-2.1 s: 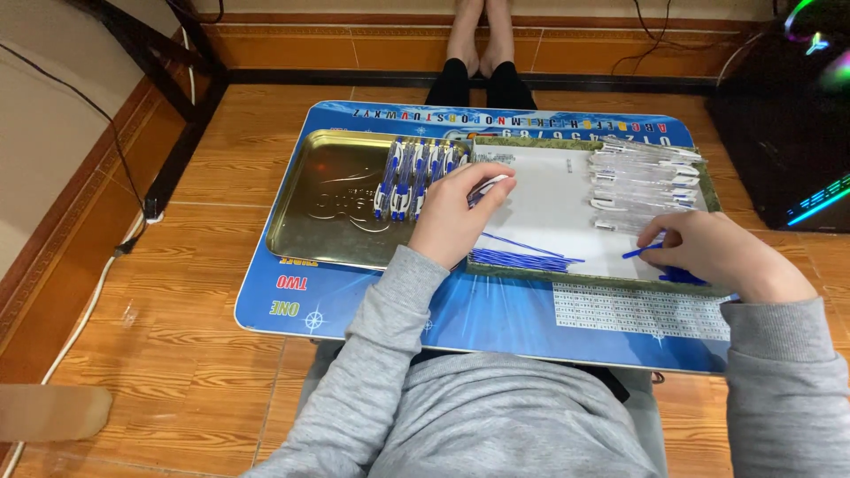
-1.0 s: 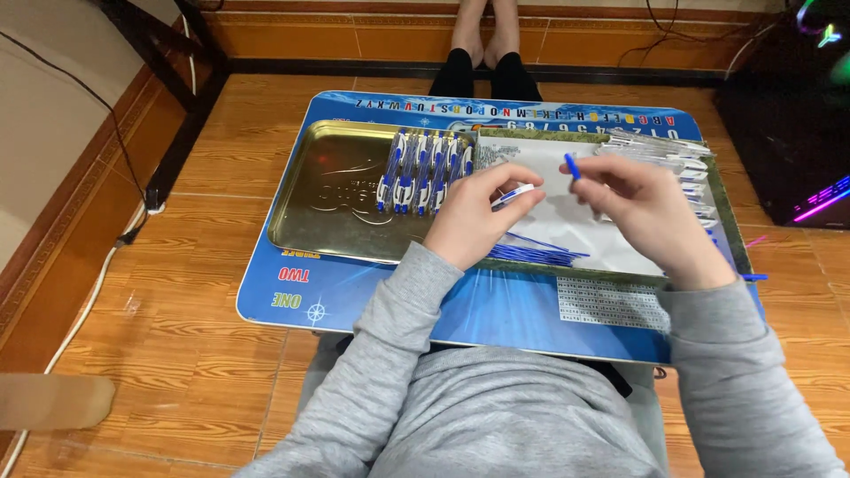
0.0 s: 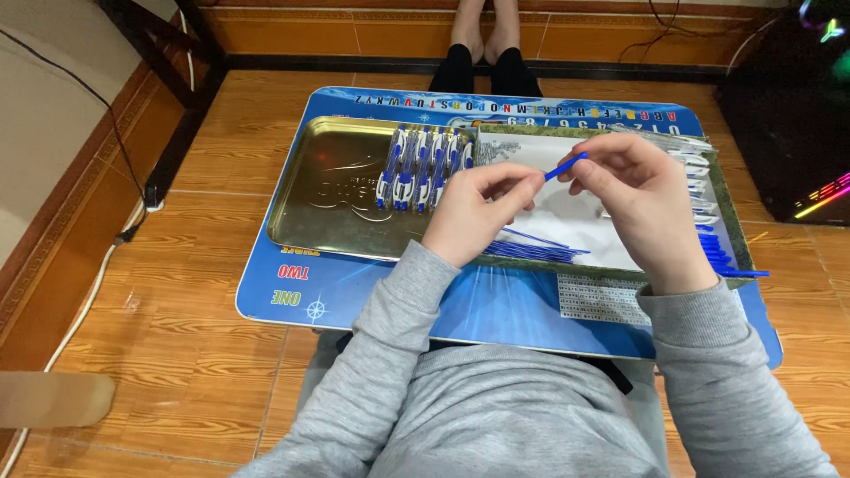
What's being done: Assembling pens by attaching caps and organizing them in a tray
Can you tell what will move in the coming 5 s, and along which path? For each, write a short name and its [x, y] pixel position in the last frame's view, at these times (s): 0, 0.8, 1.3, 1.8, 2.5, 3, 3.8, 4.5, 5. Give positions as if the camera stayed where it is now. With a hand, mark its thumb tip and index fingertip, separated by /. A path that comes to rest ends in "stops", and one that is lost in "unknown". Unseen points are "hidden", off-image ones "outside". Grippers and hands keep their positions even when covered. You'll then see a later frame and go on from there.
clear pen barrel with white clip: [502, 194] [492, 163] [486, 144] [419, 131] [392, 154] [395, 149] [379, 157] stops
blue pen plunger tube: [566, 166] [518, 143] [490, 130] [426, 117] hidden hidden hidden hidden hidden
clear pen barrel with white clip: hidden hidden hidden hidden hidden hidden [610, 165] [502, 149] [501, 152]
left hand: [537, 189]/[544, 186] [529, 170]/[534, 170] [481, 148]/[496, 125] [426, 130]/[415, 119] [377, 147]/[378, 138] [382, 138]/[381, 140] [485, 155]/[492, 139] [505, 166]/[505, 148] [503, 169]/[507, 148]
right hand: [578, 174]/[576, 153] [547, 197]/[529, 161] [576, 174]/[559, 158] [572, 182]/[553, 172] [566, 185]/[549, 176] [623, 198]/[625, 169] [608, 173]/[611, 161] [507, 174]/[503, 162] [504, 160]/[513, 166]

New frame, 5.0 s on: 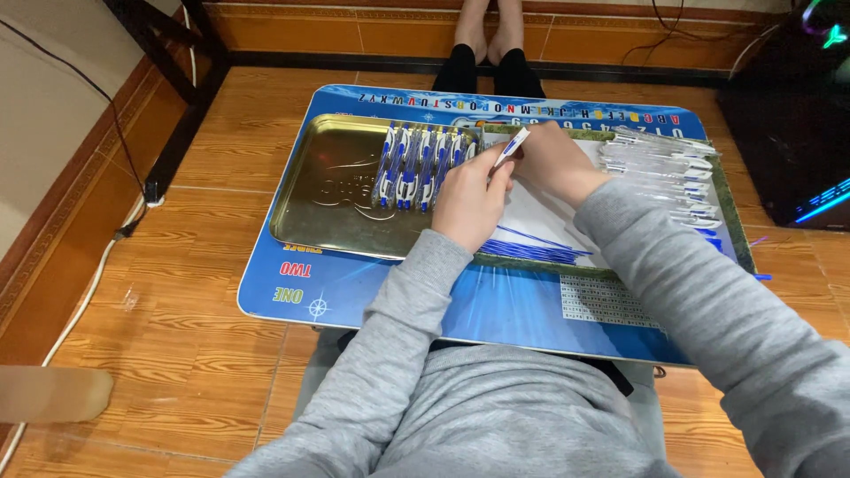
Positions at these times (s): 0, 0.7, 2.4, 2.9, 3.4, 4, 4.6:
clear pen barrel with white clip: [509, 150] [508, 149] [485, 162] [486, 162] [473, 159] [482, 163] [501, 187]
left hand: [510, 167]/[514, 146] [506, 162]/[520, 121] [511, 147]/[521, 144] [513, 151]/[521, 146] [502, 149]/[506, 144] [510, 153]/[516, 148] [527, 180]/[526, 181]
right hand: [509, 160]/[518, 165] [529, 152]/[522, 135] unknown

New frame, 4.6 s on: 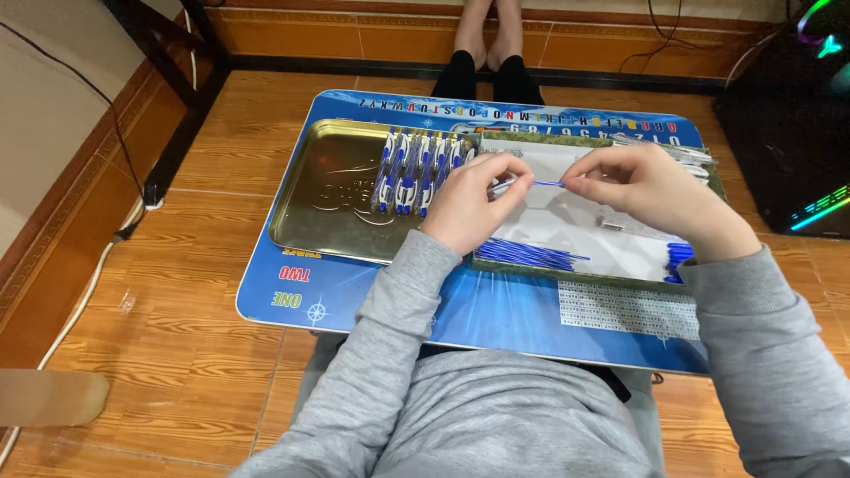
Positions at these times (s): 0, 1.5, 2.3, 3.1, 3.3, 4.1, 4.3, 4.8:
clear pen barrel with white clip: [499, 189] [504, 185] [509, 177] [510, 180] [510, 181] [528, 191] stops
thin blue ink refill: [564, 185] [596, 148] hidden hidden hidden hidden hidden hidden
blue pen plunger tube: hidden hidden hidden hidden [700, 265] [630, 187] [593, 170] [593, 169]
left hand: [525, 182]/[524, 183] [532, 182]/[531, 177] [529, 176]/[531, 168] [530, 179]/[531, 171] [531, 180]/[532, 172] [549, 192]/[555, 181] [558, 196]/[561, 190] [558, 196]/[563, 183]
right hand: [572, 188]/[566, 189] [607, 142]/[593, 146] [637, 255]/[642, 251] [690, 267]/[695, 262] [697, 282]/[696, 271] [642, 184]/[652, 171] [607, 165]/[620, 155] [608, 159]/[626, 148]

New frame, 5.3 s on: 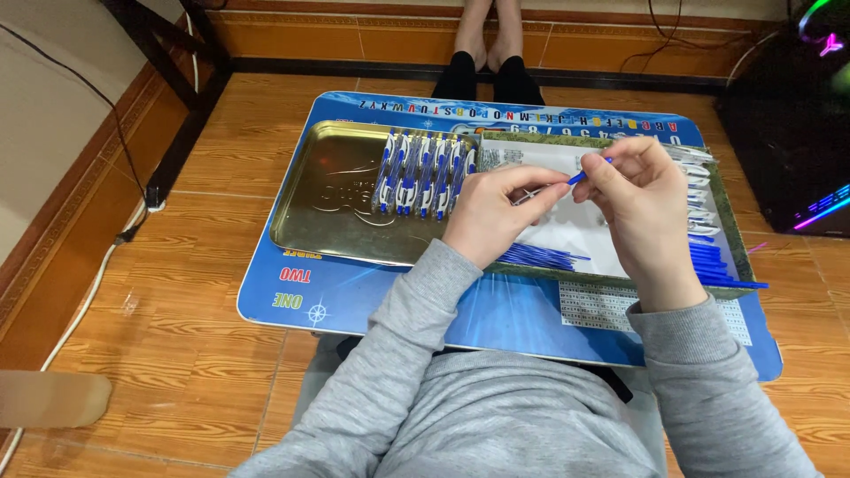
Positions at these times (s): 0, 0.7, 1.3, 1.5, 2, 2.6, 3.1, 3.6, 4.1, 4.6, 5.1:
clear pen barrel with white clip: [530, 195] [521, 185] [521, 165] [511, 162] [479, 137] [471, 138] [475, 129] [319, 128] [341, 143] [321, 130] [348, 161]
blue pen plunger tube: [588, 171] hidden hidden hidden [476, 110] [471, 113] [480, 108] [319, 105] hidden hidden hidden
left hand: [559, 193]/[563, 182] [549, 186]/[542, 171] [521, 171]/[534, 132] [510, 162]/[523, 132] [479, 143]/[469, 95] [469, 138]/[454, 96] [477, 135]/[476, 134] [328, 131]/[325, 124] [359, 147]/[347, 145] [333, 139]/[321, 136] [331, 177]/[325, 173]
right hand: [594, 160]/[611, 153] [581, 171]/[548, 179] [615, 154]/[575, 158] [611, 155]/[573, 161] [601, 160]/[568, 174] [603, 161]/[567, 170] [599, 161]/[564, 170] stops

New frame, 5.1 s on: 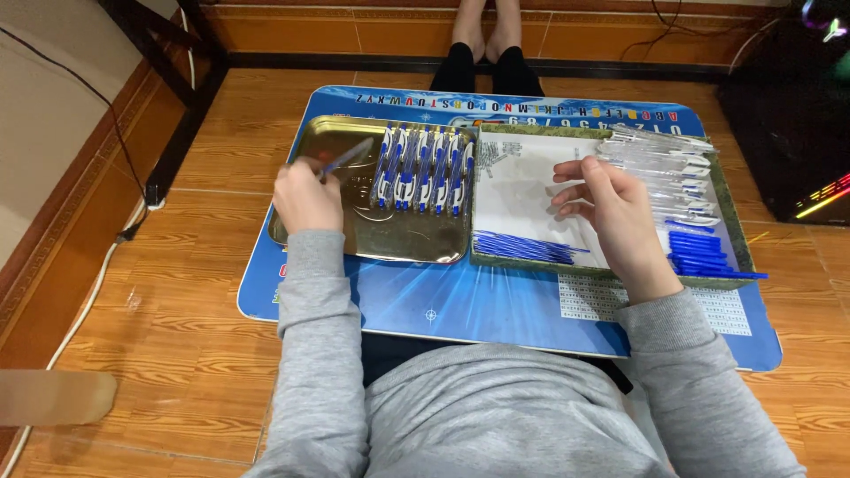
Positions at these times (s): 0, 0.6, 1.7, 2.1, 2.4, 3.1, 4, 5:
clear pen barrel with white clip: [344, 158] [372, 161] [367, 170] stops
clear pen barrel with white clip: hidden hidden [632, 192] [511, 193] [466, 164] [472, 168] [479, 169] [472, 164]
left hand: [328, 175]/[322, 171] [366, 180]/[363, 176] [415, 163]/[415, 145] [514, 158]/[520, 209] [471, 155]/[471, 148] [477, 160]/[477, 150] [495, 168]/[495, 144] [488, 162]/[491, 142]
right hand: [592, 159]/[558, 166] [587, 157]/[557, 166] [617, 193]/[621, 184] [518, 204]/[526, 187] [500, 199]/[492, 173] [509, 158]/[506, 155] [515, 137]/[510, 126] [505, 206]/[509, 199]

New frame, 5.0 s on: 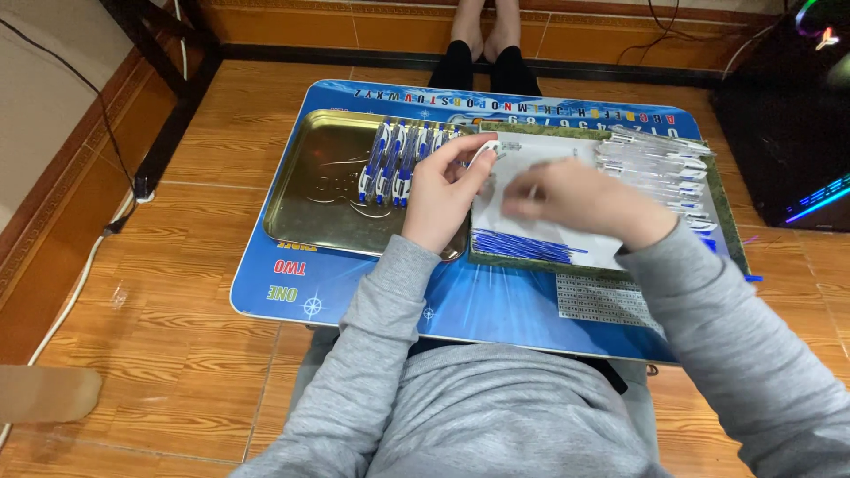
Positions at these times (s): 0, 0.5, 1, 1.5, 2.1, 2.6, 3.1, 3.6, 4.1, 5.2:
clear pen barrel with white clip: [477, 159] [481, 163] [480, 164] [475, 175] [480, 180] [507, 190] [498, 186] [499, 189] [509, 192] [512, 195]
thin blue ink refill: hidden hidden [515, 248] [543, 187] [572, 160] [532, 182] hidden hidden hidden hidden
blue pen plunger tube: hidden hidden hidden hidden hidden hidden hidden [697, 247] [681, 215] [568, 176]
left hand: [493, 158]/[496, 138] [494, 162]/[499, 142] [493, 162]/[498, 144] [496, 172]/[503, 157] [506, 176]/[506, 173] [528, 192]/[530, 177] [522, 186]/[520, 180] [523, 188]/[523, 185] [533, 199]/[534, 183] [545, 195]/[551, 192]
right hand: [509, 203]/[513, 196] [512, 247]/[518, 244] [513, 248]/[520, 246] [542, 197]/[534, 188] [582, 156]/[567, 160] [571, 190]/[549, 161] [673, 266]/[673, 255] [689, 257]/[692, 252] [681, 201]/[685, 199] [590, 165]/[584, 158]

